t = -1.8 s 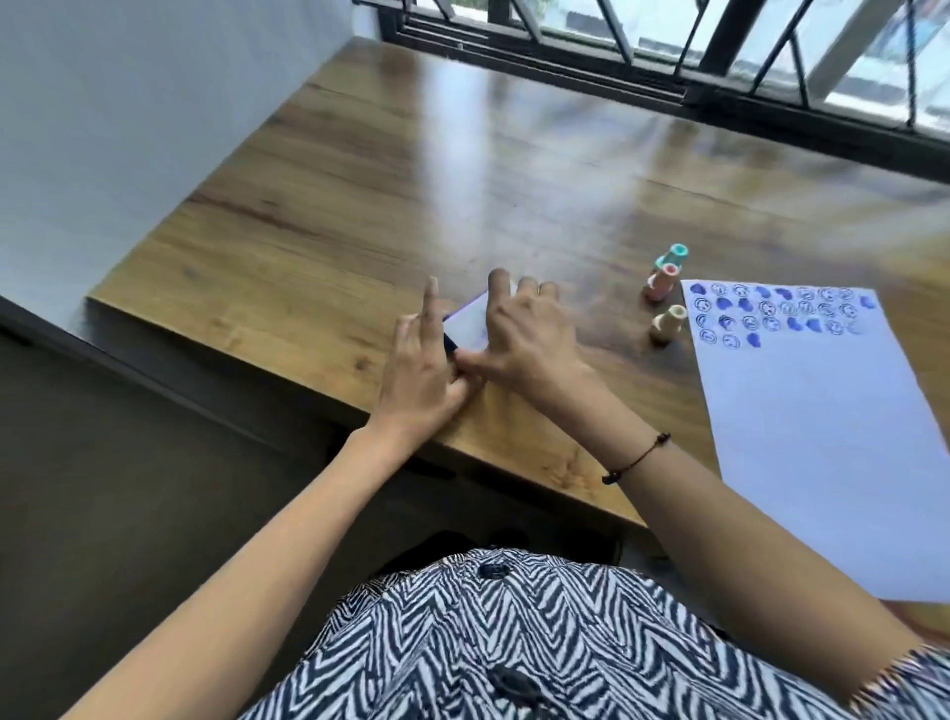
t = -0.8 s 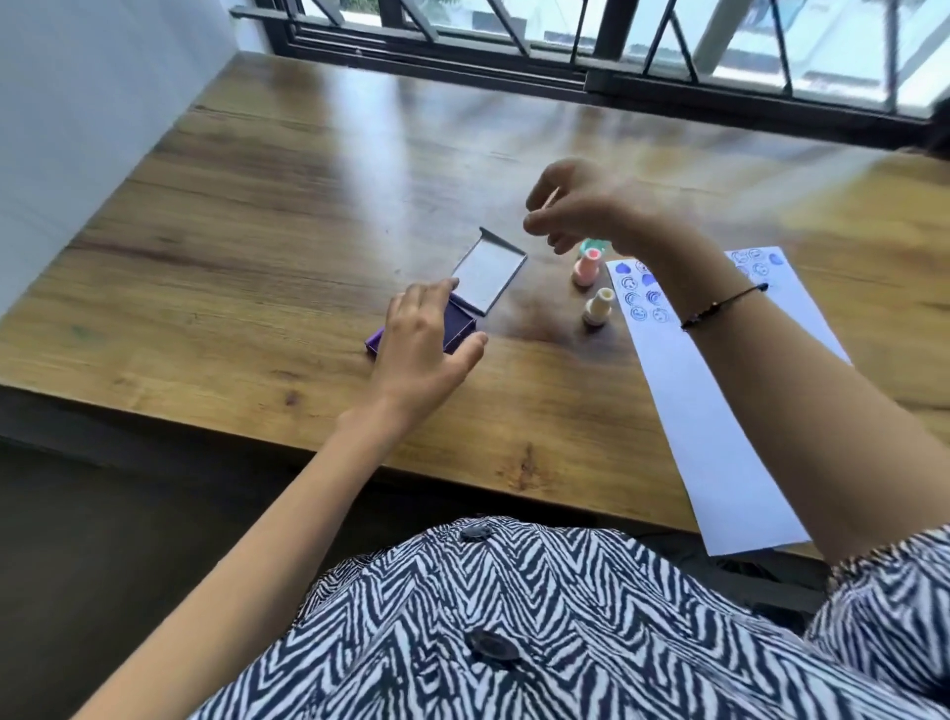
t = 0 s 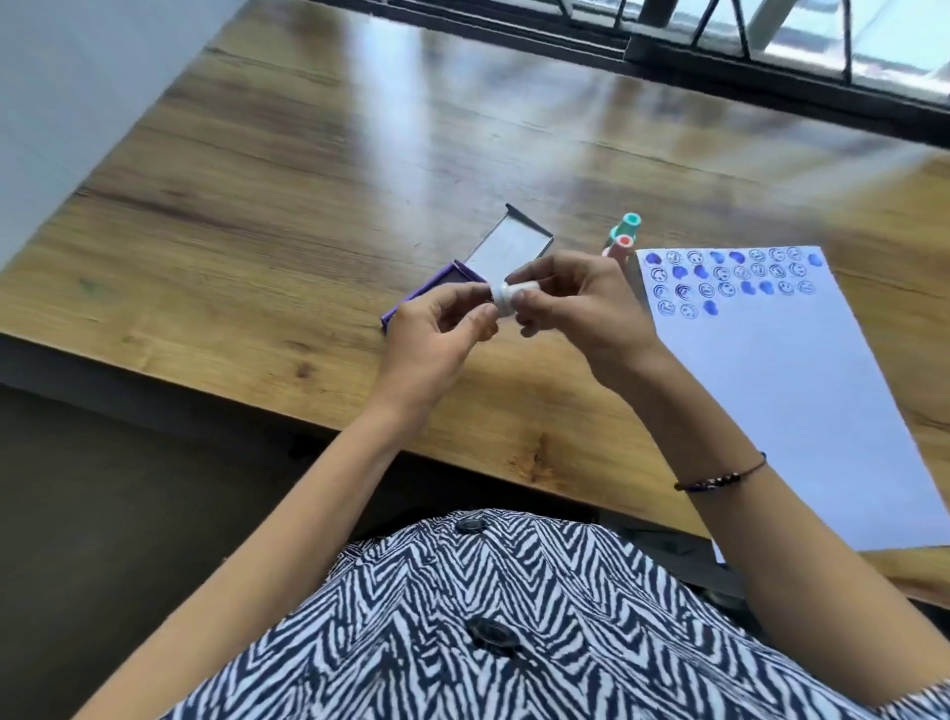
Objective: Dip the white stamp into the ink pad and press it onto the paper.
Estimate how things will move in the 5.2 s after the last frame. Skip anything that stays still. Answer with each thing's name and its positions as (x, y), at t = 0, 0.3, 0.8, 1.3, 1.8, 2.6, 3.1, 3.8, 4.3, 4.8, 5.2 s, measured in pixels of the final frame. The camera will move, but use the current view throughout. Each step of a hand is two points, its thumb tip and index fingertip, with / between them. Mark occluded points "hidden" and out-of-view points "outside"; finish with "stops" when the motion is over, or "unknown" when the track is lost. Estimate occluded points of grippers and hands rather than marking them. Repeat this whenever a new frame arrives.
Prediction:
white stamp: (518, 297) (450, 311) (436, 286) (431, 311) (424, 285) (788, 306) (745, 303) (734, 303) (738, 301) (812, 306) (743, 302)
white stamp cap: (499, 298) (433, 316) (382, 332) (394, 337) (394, 338) (709, 339) (720, 350) (719, 349) (719, 349) (718, 332) (715, 298)
left hand: (497, 306)/(501, 285) (433, 318)/(438, 310) (384, 332)/(394, 334) (392, 330)/(396, 327) (391, 335)/(400, 331) (706, 343)/(701, 328) (724, 350)/(708, 336) (723, 351)/(708, 335) (724, 352)/(711, 340) (717, 335)/(712, 324) (707, 304)/(710, 294)
right hand: (508, 299)/(504, 284) (449, 310)/(439, 304) (447, 270)/(430, 274) (443, 296)/(428, 296) (433, 275)/(417, 281) (773, 304)/(786, 293) (749, 297)/(743, 286) (757, 295)/(740, 290) (749, 299)/(736, 293) (788, 299)/(804, 292) (728, 295)/(737, 290)

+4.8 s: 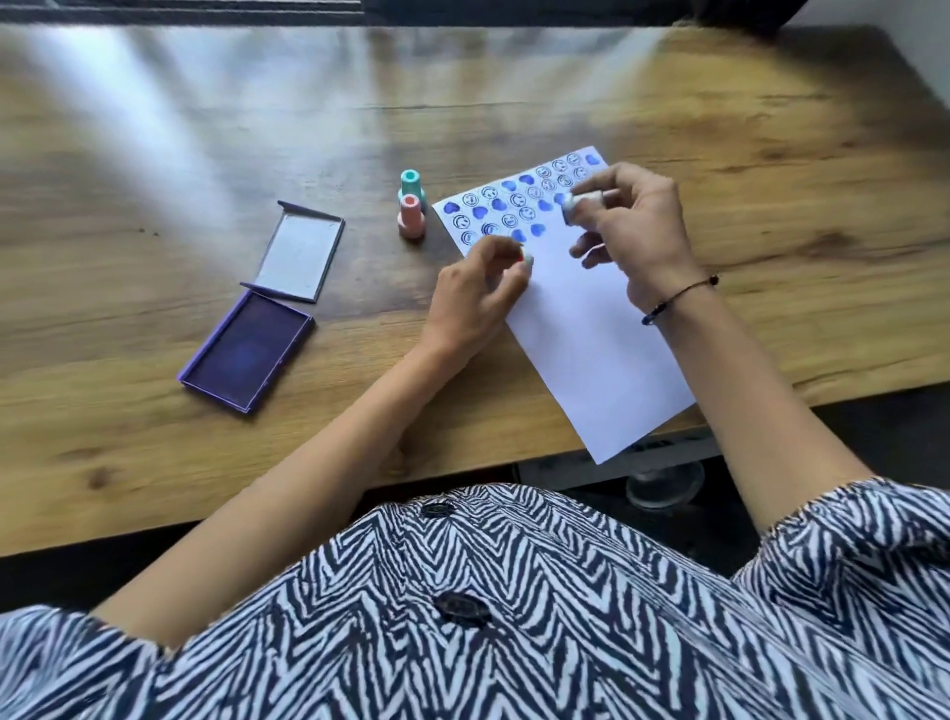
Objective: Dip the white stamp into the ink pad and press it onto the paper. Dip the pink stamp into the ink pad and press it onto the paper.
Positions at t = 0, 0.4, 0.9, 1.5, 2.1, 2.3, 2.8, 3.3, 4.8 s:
white stamp: (583, 206) (522, 225) (437, 280) (444, 275) stops
pink stamp: (411, 215) (411, 215) (411, 215) (379, 243) (193, 337) (200, 315) (233, 353) (236, 358) (556, 218)
white stamp cap: (525, 258) (503, 229) hidden hidden hidden hidden hidden hidden hidden
pink stamp cap: hidden hidden hidden (372, 252) (175, 351) (146, 382) (169, 375) (187, 375) (569, 263)
left hand: (524, 261)/(519, 253) (499, 237)/(500, 226) (407, 270)/(403, 242) (346, 266)/(328, 238) (169, 354)/(183, 365) (137, 372)/(156, 387) (161, 364)/(172, 372) (177, 367)/(181, 371) (574, 258)/(557, 254)
right hand: (568, 206)/(575, 195) (512, 222)/(514, 215) (436, 271)/(437, 262) (374, 232)/(367, 229) (191, 343)/(178, 336) (206, 300)/(195, 310) (227, 331)/(214, 337) (236, 346)/(220, 341) (563, 204)/(556, 203)

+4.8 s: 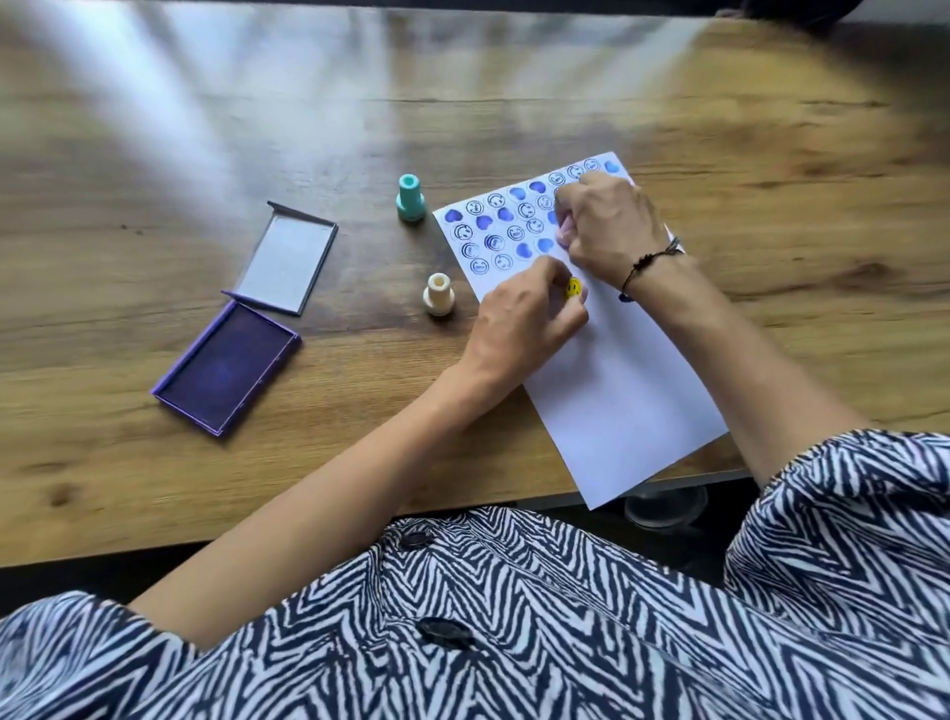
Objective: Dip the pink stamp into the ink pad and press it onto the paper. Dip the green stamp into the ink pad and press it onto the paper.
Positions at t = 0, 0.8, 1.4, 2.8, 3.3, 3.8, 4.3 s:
pink stamp: (566, 233) (604, 206) (600, 267) (475, 327) stops
green stamp: (410, 197) (410, 197) (410, 197) (379, 201) (208, 312) (219, 361) (209, 367)
pink stamp cap: (574, 288) (576, 290) (578, 266) hidden hidden hidden hidden
green stamp cap: hidden hidden hidden (370, 213) (154, 358) (145, 395) (144, 397)
left hand: (580, 283)/(563, 276) (581, 286)/(566, 282) (574, 267)/(578, 262) (336, 284)/(333, 254) (158, 359)/(158, 348) (153, 403)/(148, 390) (150, 404)/(138, 390)
right hand: (574, 219)/(567, 217) (597, 210)/(594, 202) (581, 255)/(591, 253) (376, 198)/(374, 190) (220, 322)/(186, 318) (220, 345)/(205, 351) (197, 349)/(185, 352)

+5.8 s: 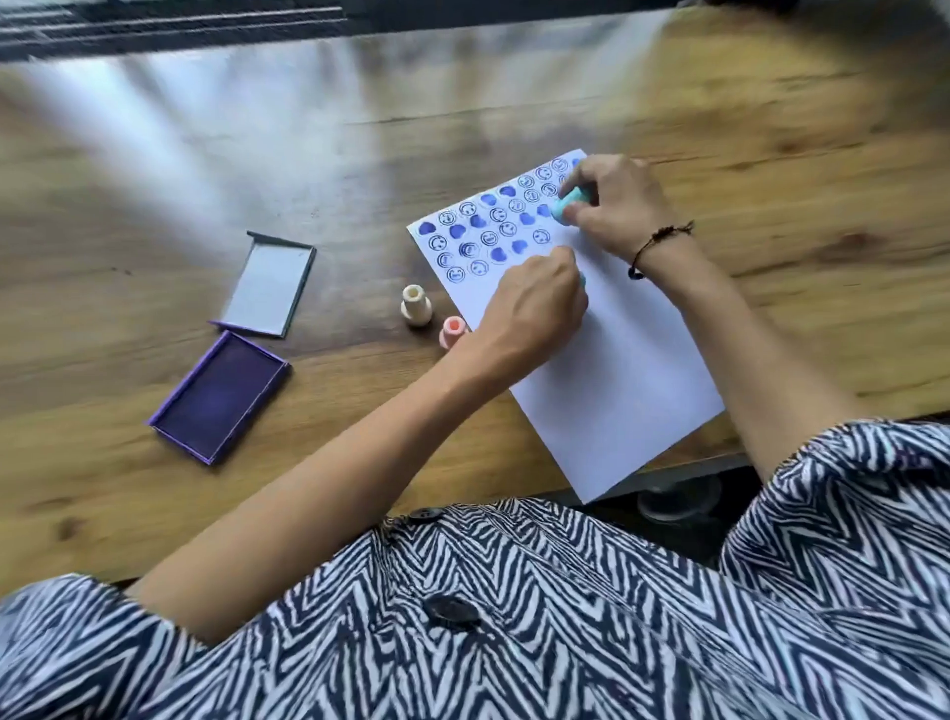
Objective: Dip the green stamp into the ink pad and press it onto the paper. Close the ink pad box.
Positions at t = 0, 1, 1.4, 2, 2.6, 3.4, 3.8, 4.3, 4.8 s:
purple ink pad box with lid: (226, 389) (226, 389) (226, 389) (226, 389) (226, 389) (213, 372) (222, 384) (195, 399) (215, 413)
green stamp: (570, 205) (553, 217) (606, 182) (566, 220) (412, 262) (340, 314) stops
green stamp cap: (582, 281) (573, 282) (563, 278) (538, 218) (415, 257) hidden hidden hidden hidden
left hand: (574, 268)/(556, 275) (568, 270)/(554, 269) (562, 274)/(548, 270) (539, 222)/(547, 225) (401, 255)/(410, 255) (300, 293)/(238, 245) (234, 304)/(148, 242) (230, 431)/(94, 372) (242, 481)/(62, 403)
right hand: (566, 209)/(559, 197) (575, 207)/(560, 201) (598, 184)/(593, 171) (562, 207)/(564, 202) (415, 239)/(427, 246) (285, 217)/(303, 203) (208, 217)/(213, 291) (180, 413)/(216, 350) (217, 466)/(224, 392)

